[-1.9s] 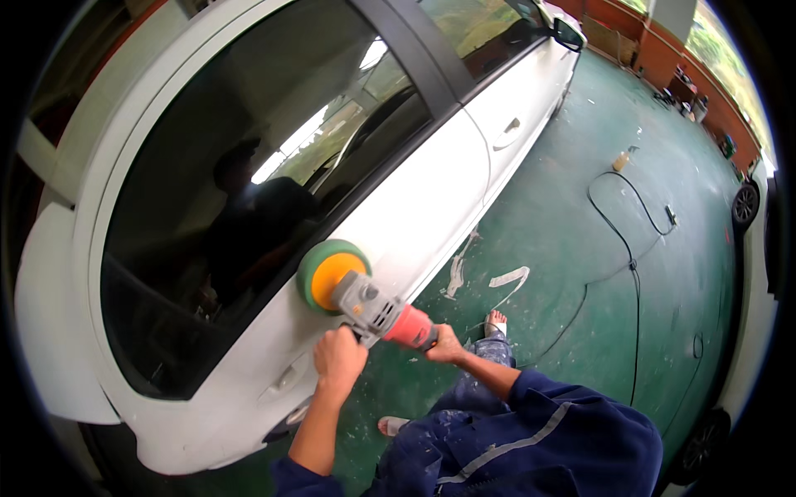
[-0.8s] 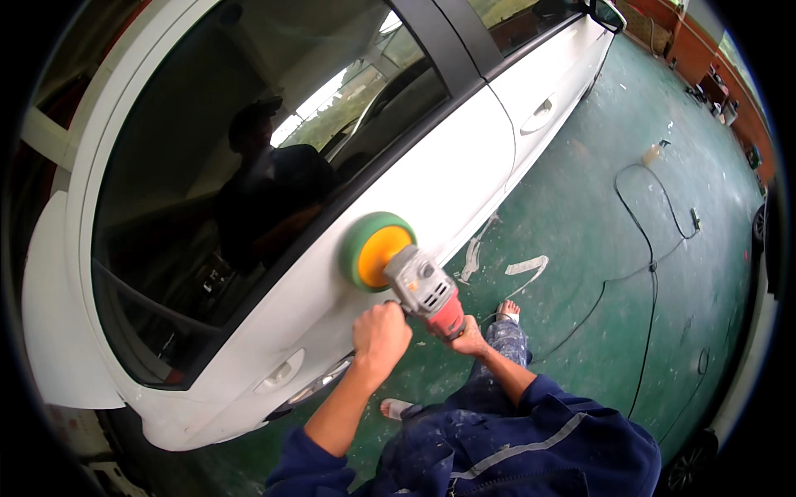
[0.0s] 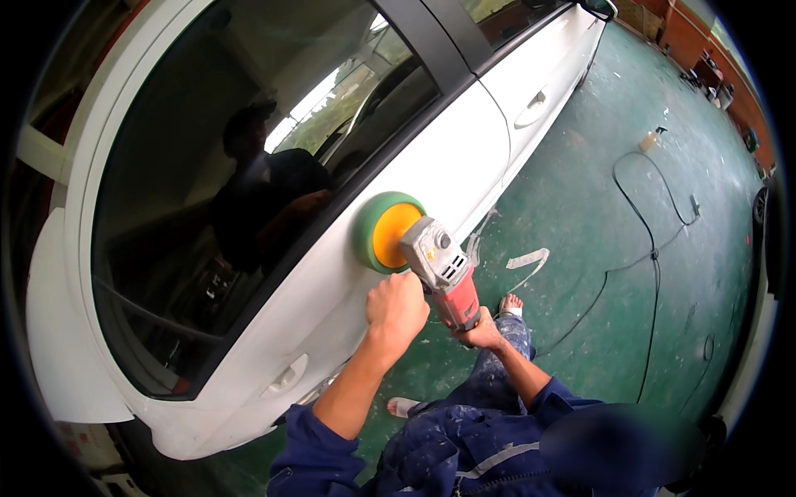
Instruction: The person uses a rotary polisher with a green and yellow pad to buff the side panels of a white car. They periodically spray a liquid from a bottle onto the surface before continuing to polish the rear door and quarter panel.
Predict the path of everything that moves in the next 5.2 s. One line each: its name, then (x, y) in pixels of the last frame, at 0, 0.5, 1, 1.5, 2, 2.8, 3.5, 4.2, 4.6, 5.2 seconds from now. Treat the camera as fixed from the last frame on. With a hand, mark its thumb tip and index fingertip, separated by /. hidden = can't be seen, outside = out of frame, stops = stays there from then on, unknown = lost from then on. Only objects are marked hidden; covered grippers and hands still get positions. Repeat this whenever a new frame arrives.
red and grey rotary polisher with green and yellow pad: (430, 257) (412, 273) (428, 265) (430, 263) (423, 268) (405, 269) (452, 236) (299, 379) (258, 397) (340, 321)
left hand: (409, 299)/(408, 297) (391, 319)/(390, 318) (407, 309)/(404, 307) (414, 303)/(408, 304) (411, 304)/(401, 307) (395, 295)/(387, 294) (437, 273)/(428, 270) (293, 402)/(288, 405) (260, 409)/(252, 407) (329, 366)/(325, 362)
right hand: (453, 331)/(453, 323) (436, 339)/(436, 330) (465, 333)/(468, 324) (482, 326)/(488, 318) (482, 323)/(488, 317) (459, 315)/(458, 307) (476, 289)/(473, 280) (353, 391)/(346, 373) (326, 395)/(320, 380) (407, 349)/(401, 339)

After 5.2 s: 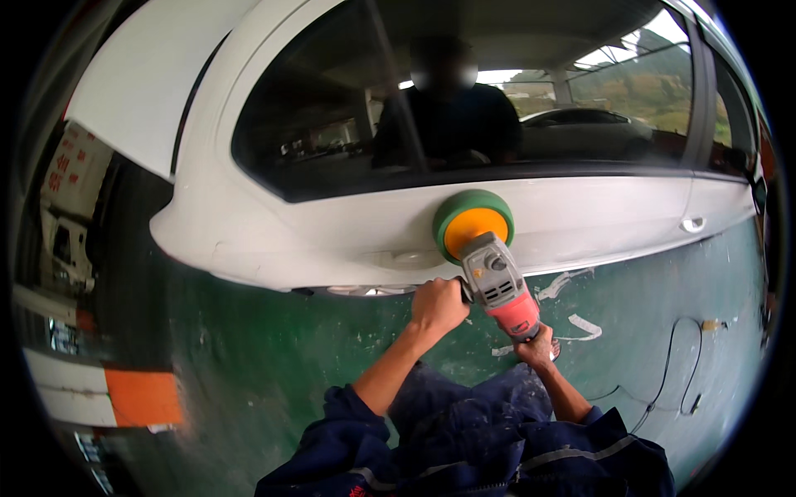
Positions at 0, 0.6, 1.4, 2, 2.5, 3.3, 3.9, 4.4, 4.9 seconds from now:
red and grey rotary polisher with green and yellow pad: (493, 268) (303, 279) (416, 269) (373, 278) (537, 258) (476, 242) (584, 233) (651, 230) (546, 238)
left hand: (460, 299)/(457, 292) (291, 292)/(285, 292) (380, 297)/(374, 291) (353, 298)/(345, 291) (521, 276)/(510, 273) (459, 268)/(453, 265) (596, 248)/(589, 243) (652, 252)/(646, 240) (529, 260)/(524, 260)
right hand: (514, 333)/(515, 322) (363, 316)/(370, 302) (455, 330)/(459, 321) (428, 340)/(434, 324) (545, 334)/(549, 326) (491, 306)/(497, 298) (584, 273)/(588, 267) (630, 264)/(634, 261) (570, 263)/(572, 253)

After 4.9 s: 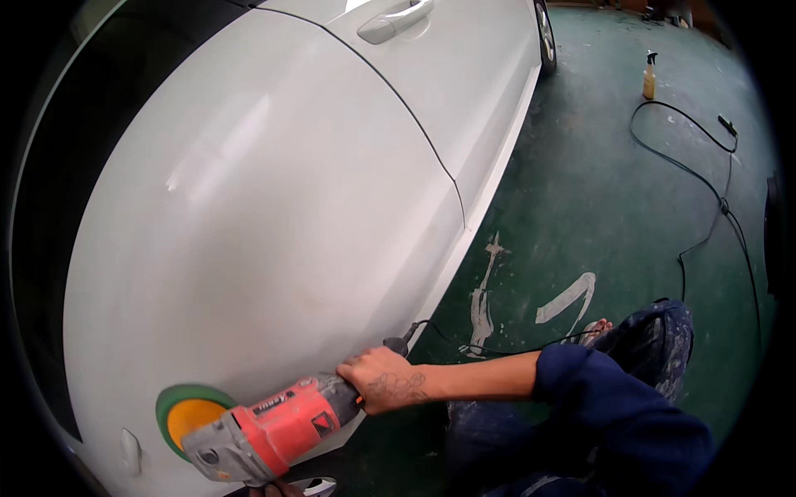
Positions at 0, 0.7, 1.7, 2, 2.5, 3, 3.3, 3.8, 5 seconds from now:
red and grey rotary polisher with green and yellow pad: (252, 436) (412, 109) (337, 376) (440, 214) (350, 429) (470, 238) (464, 258) (395, 389) (467, 297)
left hand: (257, 488)/(263, 484) (390, 158)/(385, 166) (355, 427)/(347, 427) (453, 284)/(439, 284) (372, 463)/(350, 451) (479, 302)/(472, 315) (469, 315)/(465, 322) (416, 432)/(419, 427) (489, 343)/(498, 336)
right hand: (366, 391)/(353, 376) (484, 211)/(490, 206) (430, 347)/(424, 327) (474, 273)/(474, 258) (415, 386)/(410, 367) (491, 292)/(491, 279) (479, 311)/(477, 301) (445, 376)/(437, 358) (463, 357)/(458, 341)

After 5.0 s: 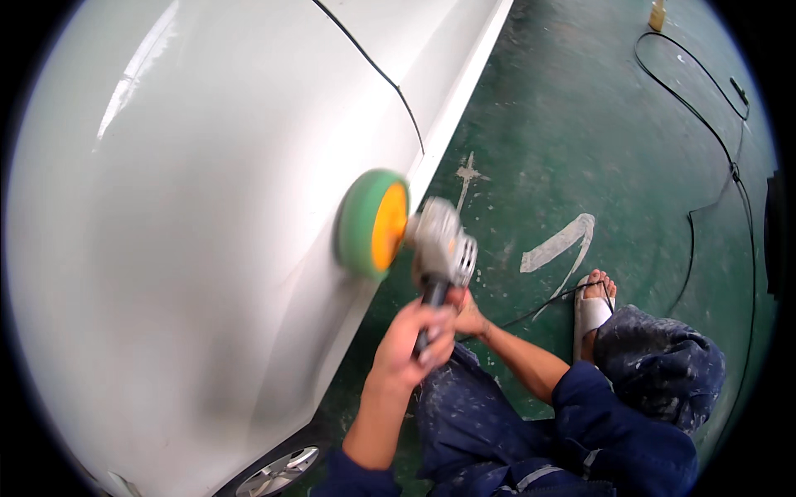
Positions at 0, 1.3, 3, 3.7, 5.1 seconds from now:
red and grey rotary polisher with green and yellow pad: (427, 245) (476, 155) (416, 185) (320, 435) (318, 407)
left hand: (440, 309)/(456, 299) (525, 126)/(524, 135) (387, 277)/(435, 248) (338, 480)/(340, 461) (318, 440)/(310, 443)
right hand: (431, 317)/(426, 297) (465, 246)/(451, 244) (455, 259)/(456, 244) (392, 389)/(380, 376) (388, 377)/(381, 363)

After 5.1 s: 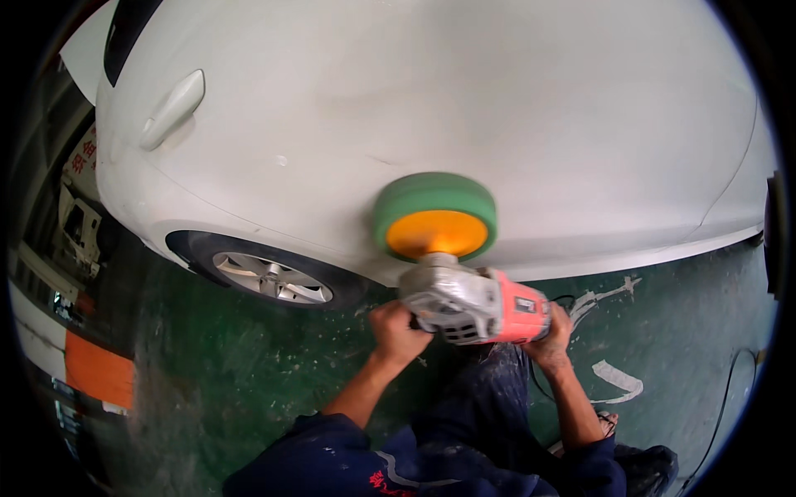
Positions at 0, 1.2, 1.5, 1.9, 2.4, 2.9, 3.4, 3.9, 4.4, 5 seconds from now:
red and grey rotary polisher with green and yellow pad: (458, 290) (450, 239) (525, 244) (351, 280) (432, 279) (453, 280) (455, 281) (630, 256) (429, 273) (316, 226)
left hand: (429, 311)/(423, 305) (399, 272)/(388, 261) (460, 287)/(469, 262) (346, 298)/(329, 292) (415, 306)/(407, 293) (435, 310)/(431, 297) (438, 318)/(435, 308) (577, 295)/(598, 269) (382, 307)/(381, 291) (291, 255)/(280, 241)
right hand: (514, 329)/(532, 316) (492, 319)/(503, 302) (520, 316)/(528, 301) (458, 323)/(466, 307) (506, 328)/(521, 314) (503, 324)/(520, 303) (512, 325)/(523, 305) (573, 306)/(581, 295) (485, 321)/(500, 298) (445, 320)/(466, 302)

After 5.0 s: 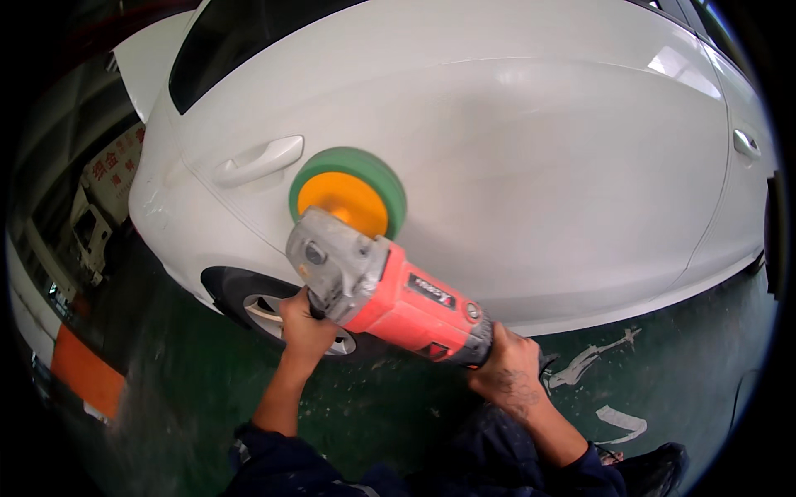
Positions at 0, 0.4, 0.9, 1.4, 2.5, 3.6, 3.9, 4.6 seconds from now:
red and grey rotary polisher with green and yellow pad: (368, 277) (537, 254) (426, 262) (461, 189) (455, 240) (490, 171) (344, 158) (425, 141)
left hand: (342, 300)/(334, 287) (464, 299)/(468, 278) (382, 301)/(380, 274) (385, 230)/(383, 212) (394, 273)/(392, 241) (395, 205)/(397, 180) (285, 200)/(279, 202) (336, 182)/(336, 170)
right hand: (468, 358)/(487, 342) (550, 354)/(559, 335) (527, 350)/(539, 325) (575, 318)/(584, 300) (545, 344)/(557, 324) (572, 324)/(580, 310) (484, 289)/(498, 277) (530, 307)/(542, 292)

